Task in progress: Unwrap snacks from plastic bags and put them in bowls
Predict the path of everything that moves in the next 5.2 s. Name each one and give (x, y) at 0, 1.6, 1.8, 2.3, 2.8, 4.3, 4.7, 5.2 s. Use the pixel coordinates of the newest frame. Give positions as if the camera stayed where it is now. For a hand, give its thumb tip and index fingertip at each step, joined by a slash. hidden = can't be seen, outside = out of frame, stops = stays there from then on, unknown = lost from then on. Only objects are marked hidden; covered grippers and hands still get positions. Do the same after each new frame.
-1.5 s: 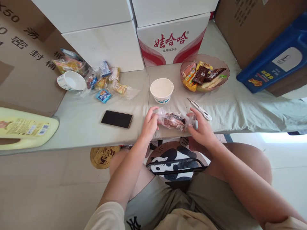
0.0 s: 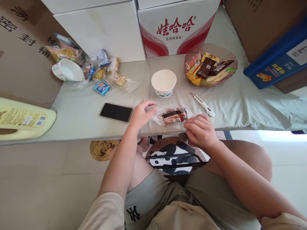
clear plastic bag: (170, 119) (176, 114) (171, 116) (173, 118) (173, 119) (167, 119) (170, 117) (172, 118)
red-brown snack packets: (174, 116) hidden (234, 82) (207, 72) stops
left hand: (157, 109)/(157, 107) (152, 102)/(153, 104) (151, 103)/(152, 104) (153, 104)/(154, 106) (155, 105)/(156, 106) (145, 101)/(144, 96) (159, 136)/(164, 129) (156, 126)/(157, 125)

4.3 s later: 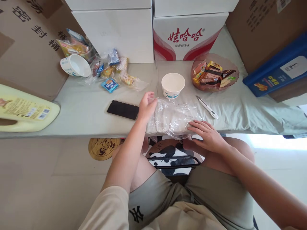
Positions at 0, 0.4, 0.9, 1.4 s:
clear plastic bag: (175, 118) (178, 117) (180, 117) (183, 119)
left hand: (155, 100)/(154, 95) (167, 134)/(172, 128) (165, 124)/(166, 124) (159, 107)/(157, 110)
right hand: (194, 137)/(187, 129) (201, 125)/(194, 124) (197, 129)/(194, 127) (212, 116)/(208, 118)

